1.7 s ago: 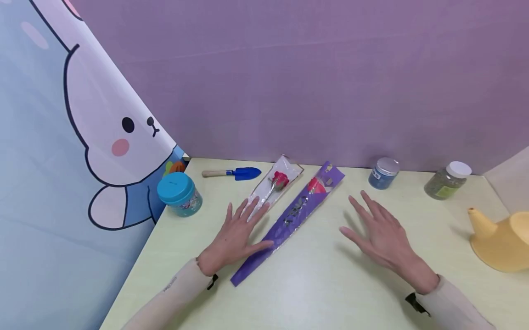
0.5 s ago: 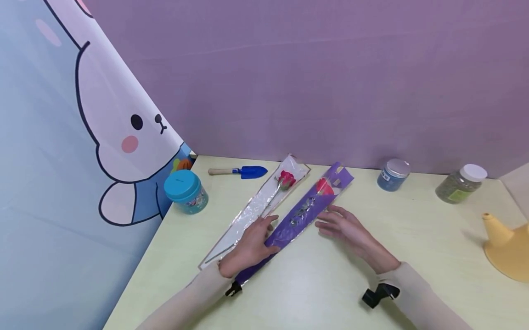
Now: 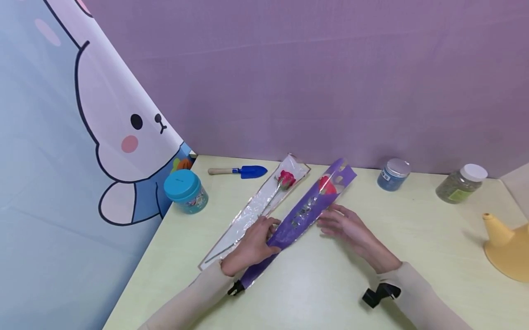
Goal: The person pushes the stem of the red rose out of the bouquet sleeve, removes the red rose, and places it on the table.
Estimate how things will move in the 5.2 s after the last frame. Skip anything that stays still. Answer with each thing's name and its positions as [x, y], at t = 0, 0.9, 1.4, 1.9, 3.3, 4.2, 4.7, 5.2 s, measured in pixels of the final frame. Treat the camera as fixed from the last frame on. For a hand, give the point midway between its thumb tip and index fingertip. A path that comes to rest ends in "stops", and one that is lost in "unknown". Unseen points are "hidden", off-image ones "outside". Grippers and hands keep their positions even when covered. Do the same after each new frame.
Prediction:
purple bouquet sleeve: [299, 220] [320, 225] [324, 224] [326, 220] [339, 202] [334, 203] [341, 204] [335, 206]
large red rose with leaves: [326, 188] [344, 183] [341, 183] [345, 174] [360, 155] [352, 152] [373, 142] [365, 143]
left hand: [279, 237] [303, 245] [308, 248] [313, 244] [320, 242] [327, 240] [325, 249] [327, 224]
right hand: [324, 209] [333, 202] [331, 202] [336, 195] [347, 181] [337, 190] [352, 178] [345, 179]

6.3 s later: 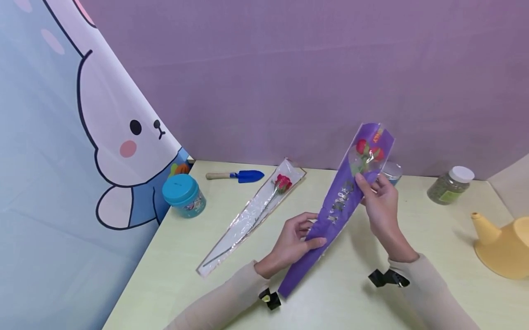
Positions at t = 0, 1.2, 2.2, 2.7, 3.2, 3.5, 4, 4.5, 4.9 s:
purple bouquet sleeve: [335, 211] [328, 216] [322, 218] [324, 216] [329, 216] [326, 218] [325, 217] [320, 217] [327, 217]
large red rose with leaves: [369, 153] [354, 160] [347, 142] [349, 138] [363, 126] [360, 126] [361, 128] [359, 132] [376, 140]
left hand: [324, 231] [322, 231] [318, 227] [320, 228] [322, 240] [321, 229] [324, 218] [321, 220] [323, 224]
right hand: [358, 172] [342, 181] [327, 192] [330, 189] [343, 179] [339, 181] [339, 182] [342, 182] [358, 171]

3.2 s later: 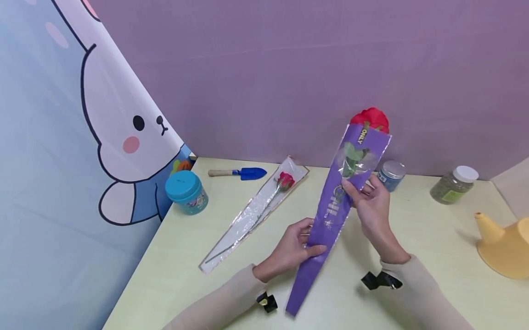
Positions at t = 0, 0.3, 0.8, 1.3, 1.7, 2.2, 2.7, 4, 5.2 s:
purple bouquet sleeve: [332, 214] [330, 216] [328, 216] [324, 216] [331, 215] [331, 216] [332, 219] [323, 228] [323, 223]
large red rose with leaves: [369, 125] [365, 124] [366, 126] [365, 131] [382, 138] [381, 140] [381, 145] [356, 139] [379, 132]
left hand: [325, 239] [324, 228] [328, 216] [325, 218] [327, 223] [329, 226] [329, 227] [325, 228] [323, 231]
right hand: [347, 178] [344, 180] [343, 181] [346, 180] [362, 169] [362, 171] [361, 174] [335, 187] [352, 179]

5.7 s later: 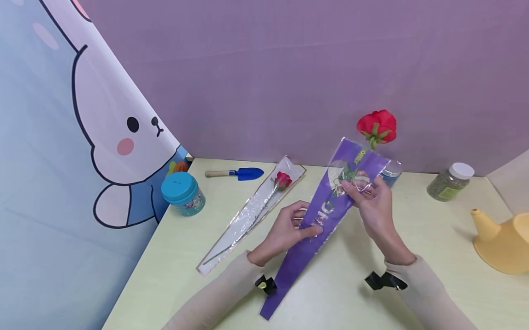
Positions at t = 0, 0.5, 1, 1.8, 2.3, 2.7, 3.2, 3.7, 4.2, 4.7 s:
purple bouquet sleeve: [320, 220] [318, 221] [317, 220] [320, 228] [318, 232] [316, 232] [315, 232] [311, 236] [300, 236] [284, 237]
large red rose with leaves: [376, 131] [372, 134] [371, 133] [387, 152] [392, 152] [393, 150] [396, 152] [405, 153] [427, 158] [422, 187]
left hand: [320, 221] [321, 224] [319, 224] [318, 237] [317, 238] [316, 238] [314, 240] [306, 243] [290, 244] [285, 228]
right hand: [348, 179] [346, 179] [347, 179] [378, 167] [383, 167] [384, 164] [381, 168] [396, 162] [443, 147] unknown

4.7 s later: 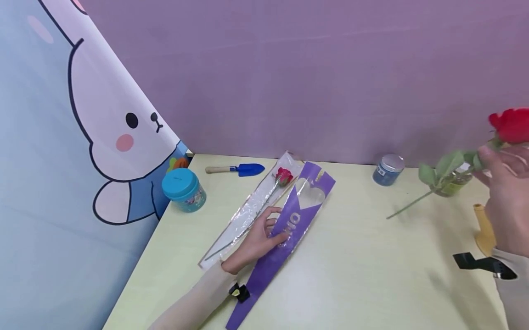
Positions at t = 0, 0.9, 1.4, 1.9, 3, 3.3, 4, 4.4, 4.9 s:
purple bouquet sleeve: [286, 234] [296, 237] [300, 239] [304, 239] [278, 291] stops
large red rose with leaves: [428, 183] [419, 225] [417, 235] [420, 236] [428, 231] stops
white and clear bouquet sleeve: [250, 211] [250, 211] [250, 211] [250, 211] [250, 211] [250, 211] [268, 213] [278, 216] [305, 217]
small red rosebud with thin stem: [283, 178] [283, 178] [283, 178] [283, 178] [283, 178] [283, 178] [283, 178] [294, 176] [318, 170]
left hand: [286, 225] [292, 228] [294, 230] [294, 230] [257, 201] [247, 202] [249, 207] [261, 208] [285, 206]

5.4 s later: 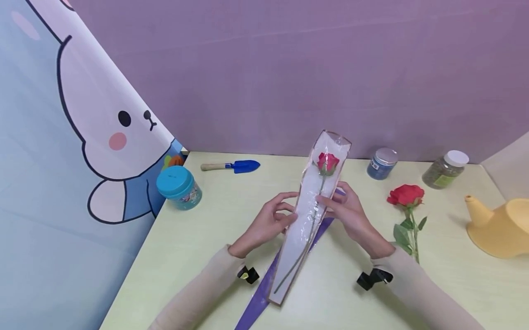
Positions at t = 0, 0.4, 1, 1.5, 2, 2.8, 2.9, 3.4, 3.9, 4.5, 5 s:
white and clear bouquet sleeve: [308, 214] [320, 203] [329, 184] [330, 186] [330, 188] [334, 188] [335, 186] [332, 185] [334, 189] stops
small red rosebud with thin stem: [326, 168] [342, 156] [361, 139] [360, 142] [357, 141] [356, 135] [360, 130] [358, 131] [357, 135] [355, 138] [352, 134]
left hand: [296, 205] [301, 225] [300, 231] [302, 234] [303, 236] [309, 242] [309, 242] [311, 237] [311, 240] [313, 252] [312, 248]
right hand: [322, 191] [335, 180] [352, 161] [349, 165] [341, 175] [345, 170] [347, 168] [345, 167] [353, 161] [353, 158] [347, 163]

